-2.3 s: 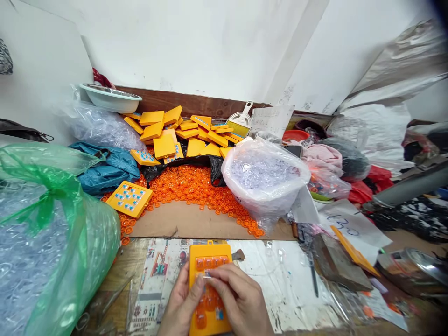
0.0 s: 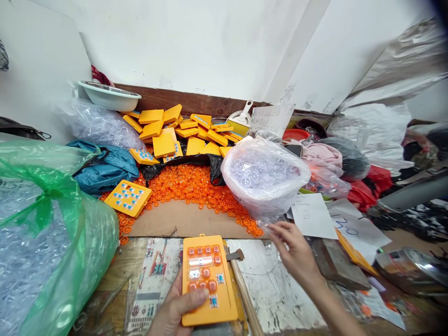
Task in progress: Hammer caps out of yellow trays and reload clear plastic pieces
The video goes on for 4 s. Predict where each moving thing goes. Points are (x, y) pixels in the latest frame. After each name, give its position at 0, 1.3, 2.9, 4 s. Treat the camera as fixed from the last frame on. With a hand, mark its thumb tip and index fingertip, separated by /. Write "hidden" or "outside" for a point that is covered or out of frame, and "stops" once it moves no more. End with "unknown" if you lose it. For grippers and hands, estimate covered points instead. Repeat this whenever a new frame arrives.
yellow tray with orange caps: (206, 280) (202, 271) hidden (192, 265)
left hand: (207, 289)/(203, 254) (212, 285)/(193, 254) unknown
right hand: (269, 234)/(264, 230) (253, 256)/(250, 247) (251, 174)/(254, 170) (210, 270)/(210, 268)

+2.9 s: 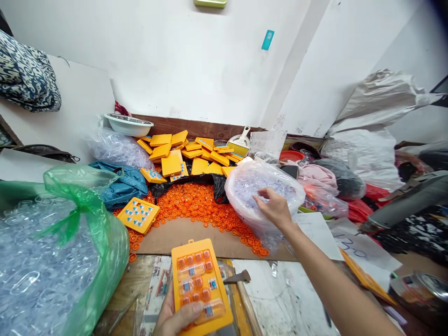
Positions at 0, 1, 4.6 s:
right hand: (253, 193)/(256, 189) (219, 285)/(218, 283) (168, 197)/(162, 191)

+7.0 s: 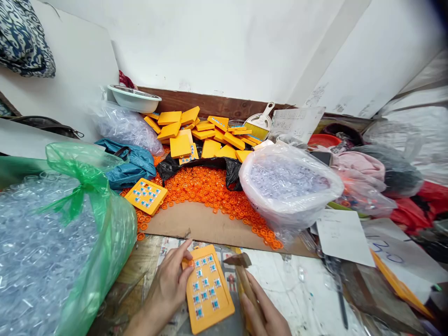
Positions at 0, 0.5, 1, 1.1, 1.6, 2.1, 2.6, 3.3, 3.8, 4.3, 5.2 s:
yellow tray with blue pictures: (206, 288) (205, 289) (220, 295) (219, 294) (220, 292) (217, 289) (217, 288) (219, 289) stops
wooden-handled hammer: (223, 284) (209, 281) (243, 283) (243, 282) (244, 275) (226, 276) (223, 279) (256, 284) (241, 282) (268, 285) (253, 286)
left hand: (186, 259)/(191, 238) (185, 265)/(183, 241) (204, 267)/(203, 244) (207, 266)/(206, 242) (210, 270)/(215, 268) (204, 266)/(208, 240) (203, 267)/(204, 235) (221, 222)/(220, 221) (212, 263)/(216, 243) (211, 210)/(213, 207) (221, 266)/(224, 248)

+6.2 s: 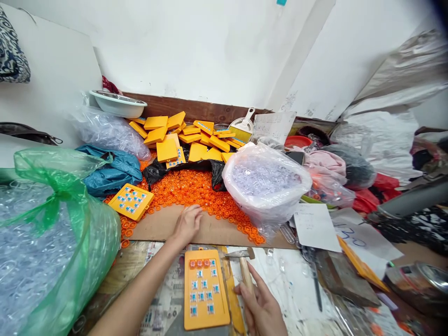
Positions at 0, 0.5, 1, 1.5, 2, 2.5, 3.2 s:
wooden-handled hammer: (246, 277) (244, 277) (246, 278) (243, 281) (251, 282) (248, 286) (242, 299)
left hand: (200, 216)/(203, 214) (204, 223)/(205, 225) (213, 261)/(216, 244) (211, 264)/(213, 238) (193, 231)/(195, 227) (194, 229)/(193, 230) (210, 273)/(216, 241)
right hand: (242, 280)/(246, 265) (241, 278)/(245, 263) (243, 285)/(242, 265) (241, 290)/(237, 265) (247, 287)/(247, 269) (245, 290)/(246, 271) (242, 310)/(237, 283)

